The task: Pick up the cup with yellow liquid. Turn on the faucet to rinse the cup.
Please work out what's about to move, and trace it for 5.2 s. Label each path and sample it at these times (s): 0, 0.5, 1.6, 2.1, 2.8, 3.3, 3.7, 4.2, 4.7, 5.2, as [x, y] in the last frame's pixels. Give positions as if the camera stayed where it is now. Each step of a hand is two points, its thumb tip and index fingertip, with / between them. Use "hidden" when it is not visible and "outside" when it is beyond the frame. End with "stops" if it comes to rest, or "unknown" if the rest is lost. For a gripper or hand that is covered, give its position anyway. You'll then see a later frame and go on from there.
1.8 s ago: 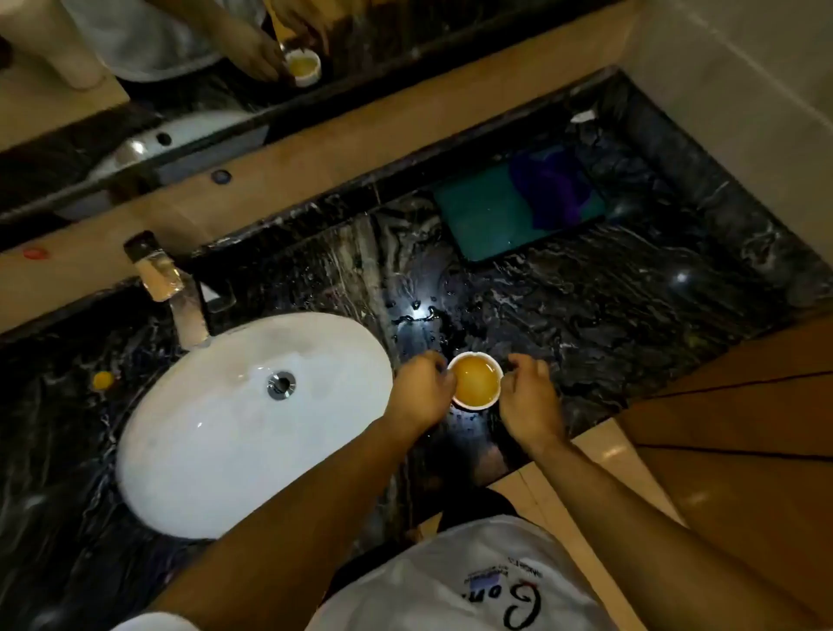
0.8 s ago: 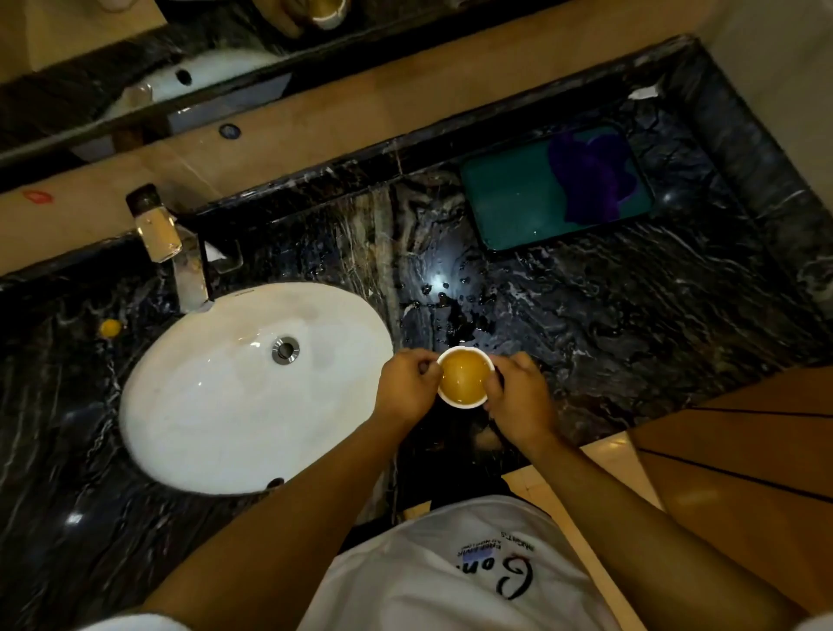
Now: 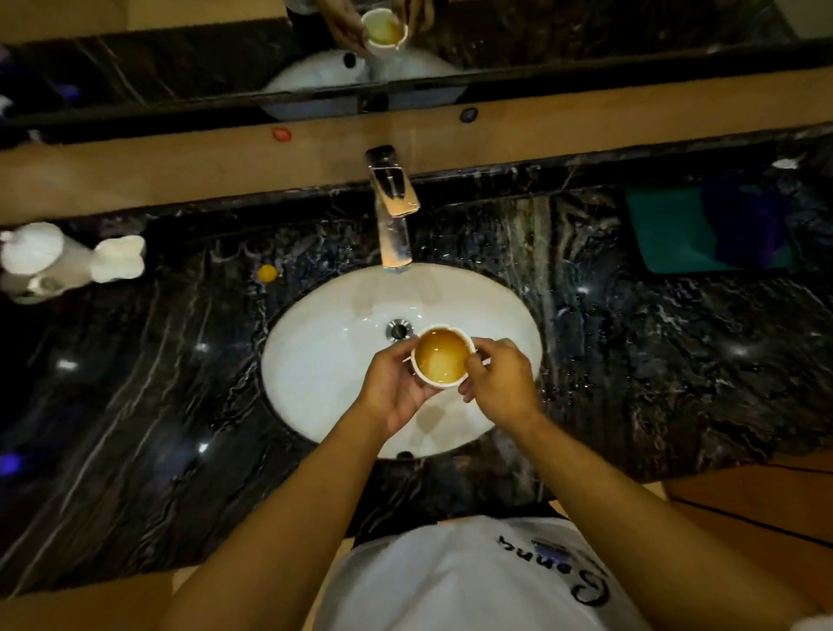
small white cup: [442, 356] [372, 332] [357, 330] [359, 331] [384, 329] [397, 307] [401, 305] [404, 305] [402, 308] [395, 310]
left hand: [421, 342]/[440, 344] [347, 325]/[364, 319] [334, 325]/[348, 320] [336, 325]/[349, 322] [365, 321]/[378, 319] [381, 301]/[391, 303] [399, 322]/[397, 298] [400, 305]/[402, 291] [397, 320]/[401, 298] [390, 313]/[388, 296]
right hand: [477, 355]/[468, 347] [408, 246]/[425, 212] [374, 192]/[382, 163] [373, 196]/[396, 145] [395, 325]/[395, 307] [408, 308]/[403, 291] [415, 301]/[408, 295] [414, 292]/[415, 293] [413, 303]/[406, 296] [404, 306]/[404, 296]

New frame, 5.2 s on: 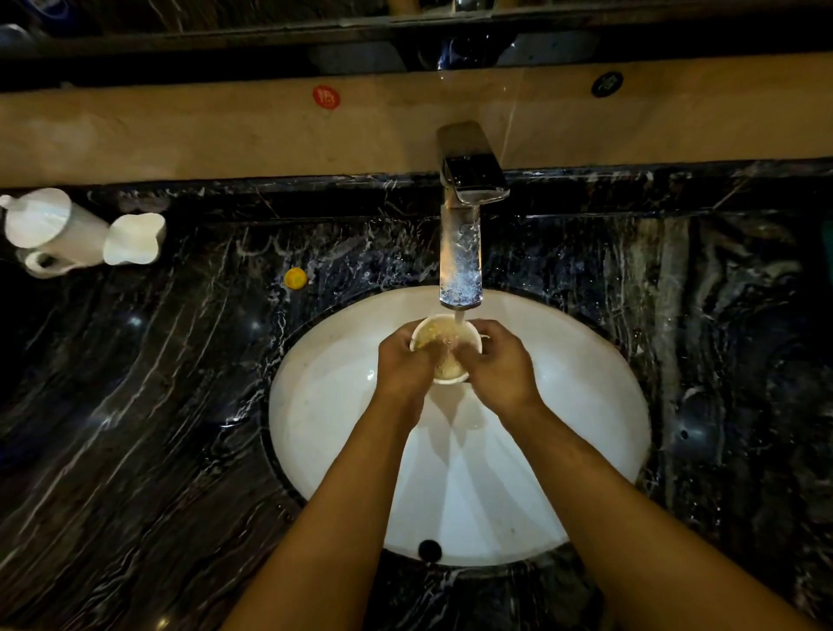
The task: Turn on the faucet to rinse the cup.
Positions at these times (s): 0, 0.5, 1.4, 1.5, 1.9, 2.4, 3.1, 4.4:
left hand: [439, 352]/[440, 328] [430, 341]/[434, 323] [431, 342]/[449, 322] [431, 339]/[450, 325] [433, 346]/[438, 315] [432, 335]/[453, 324] [428, 338]/[444, 332] [463, 349]/[453, 325]
right hand: [459, 345]/[460, 331] [461, 349]/[465, 331] [469, 333]/[476, 349] [463, 333]/[471, 344] [472, 334]/[465, 343] [473, 331]/[464, 341] [464, 351]/[466, 325] [481, 319]/[470, 310]

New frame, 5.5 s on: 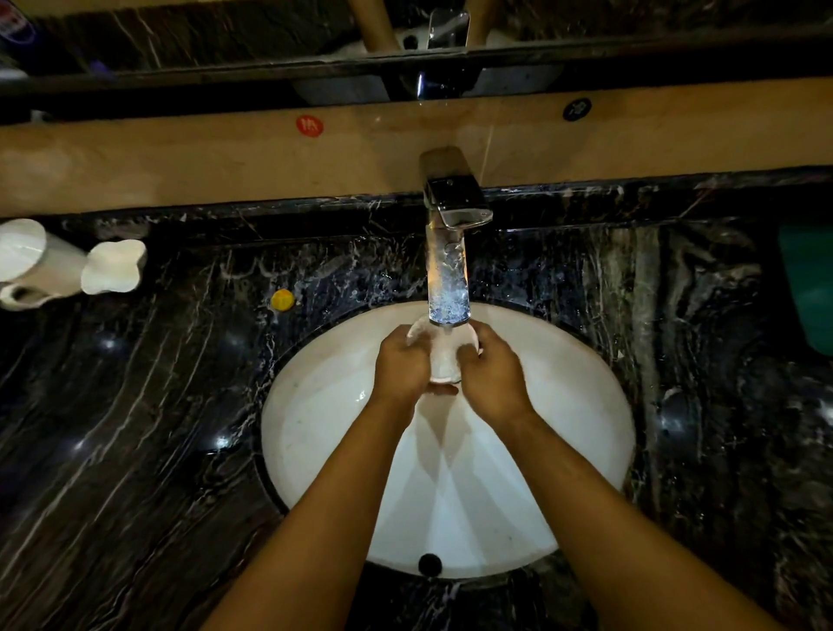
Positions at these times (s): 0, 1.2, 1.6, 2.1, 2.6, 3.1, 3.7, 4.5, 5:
left hand: [433, 341]/[438, 334] [443, 356]/[433, 336] [422, 349]/[437, 330] [439, 347]/[438, 331] [432, 360]/[443, 323] [442, 356]/[441, 318] [433, 360]/[442, 328] [445, 353]/[463, 353] [435, 325]/[449, 361]
right hand: [465, 349]/[459, 321] [464, 339]/[459, 334] [463, 355]/[459, 326] [467, 349]/[457, 358] [467, 356]/[469, 334] [461, 341]/[460, 320] [472, 323]/[457, 347] [433, 323]/[432, 326] [436, 322]/[425, 333]

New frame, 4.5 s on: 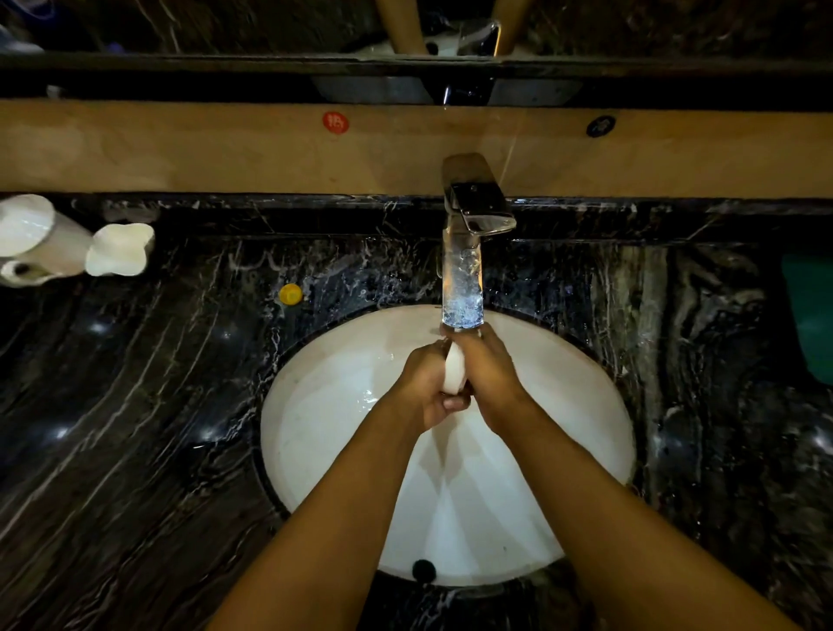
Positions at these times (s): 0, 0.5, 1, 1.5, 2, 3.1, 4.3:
left hand: [451, 358]/[470, 359] [444, 329]/[456, 367] [448, 355]/[457, 360] [432, 338]/[449, 353] [429, 348]/[445, 358] [422, 317]/[450, 339] [444, 349]/[465, 354]
right hand: [443, 327]/[440, 330] [444, 326]/[433, 337] [448, 320]/[440, 336] [453, 329]/[439, 337] [458, 331]/[450, 336] [438, 358]/[442, 328] [461, 324]/[453, 327]

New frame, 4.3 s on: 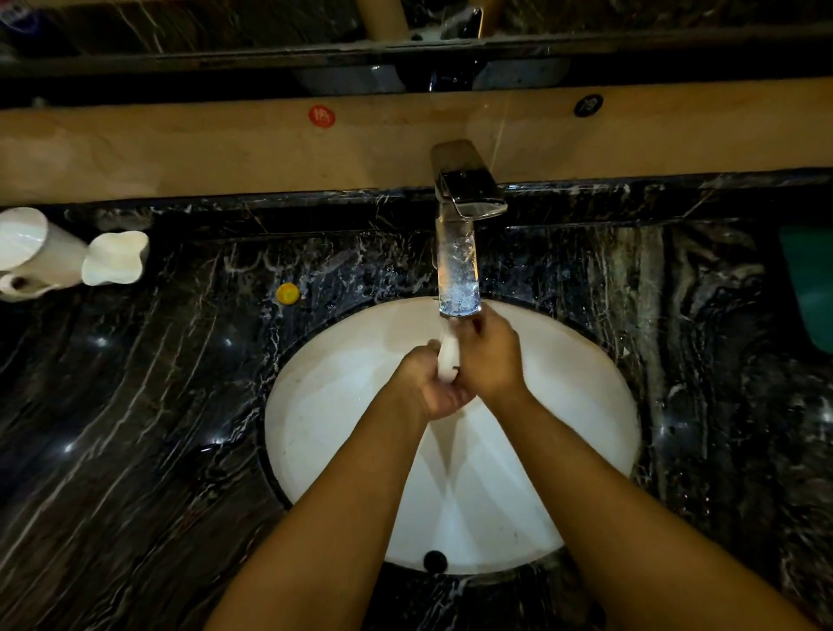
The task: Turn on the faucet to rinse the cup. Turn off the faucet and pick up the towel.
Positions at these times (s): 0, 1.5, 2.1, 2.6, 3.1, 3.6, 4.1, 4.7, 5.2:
small white cup: [449, 358] [451, 350] [463, 370] [513, 350] [533, 334] [538, 334] [526, 363] [557, 403] [724, 389]
left hand: [444, 340]/[465, 344] [445, 322]/[465, 332] [441, 367]/[452, 357] [434, 343]/[446, 348] [455, 168]/[453, 236] [468, 199]/[459, 241] [501, 366]/[483, 361] [530, 383]/[532, 387] [754, 388]/[725, 356]
right hand: [460, 314]/[452, 317] [449, 372]/[450, 353] [483, 364]/[487, 360] [526, 356]/[536, 341] [543, 339]/[542, 331] [553, 345]/[546, 328] [553, 374]/[551, 347] [592, 407]/[613, 385] outside

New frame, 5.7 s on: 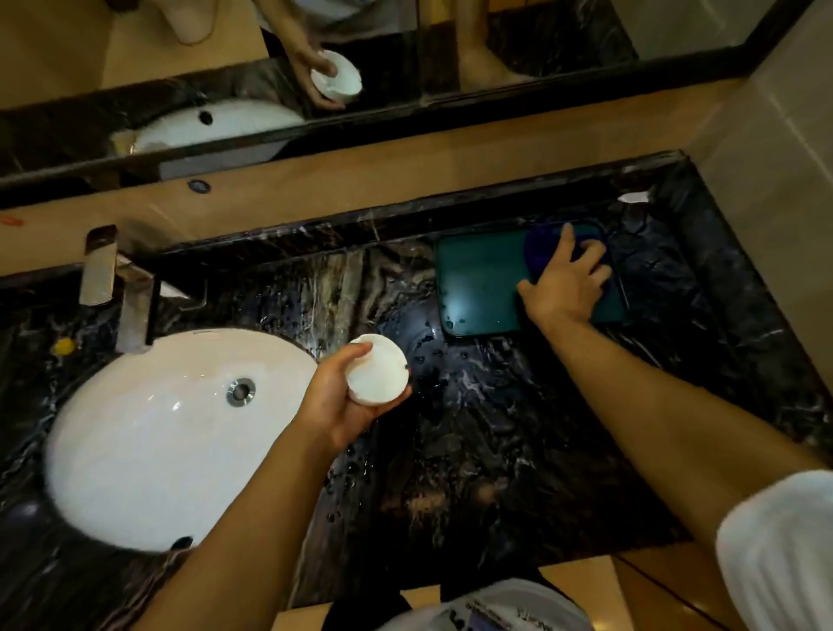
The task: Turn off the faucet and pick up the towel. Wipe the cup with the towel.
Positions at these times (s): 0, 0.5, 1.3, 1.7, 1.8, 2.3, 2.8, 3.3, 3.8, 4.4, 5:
small white cup: [375, 370] [336, 385] [47, 456] [37, 473] [41, 491] [3, 510] [53, 474] [39, 415] [61, 468] [57, 474] [70, 427]
dark purple towel: [557, 256] [491, 272] [113, 471] [148, 495] [148, 490] [134, 487] [142, 487] [133, 486] [205, 411] [130, 446] [122, 504]
left hand: [373, 351]/[382, 346] [330, 355]/[345, 361] [22, 392]/[79, 404] [23, 417]/[58, 426] [32, 421]/[67, 431] [0, 480]/[43, 465] [38, 438]/[78, 426] [8, 424]/[24, 390] [50, 463]/[67, 452] [41, 454]/[89, 434] [35, 423]/[69, 405]
right hand: [523, 286]/[569, 234] [482, 269]/[495, 255] [34, 453]/[29, 456] [45, 491]/[74, 460] [63, 479]/[84, 442] [44, 482]/[38, 451] [19, 492]/[36, 468] [28, 460]/[53, 464] [65, 485]/[78, 459] [33, 499]/[66, 438] [26, 477]/[67, 429]

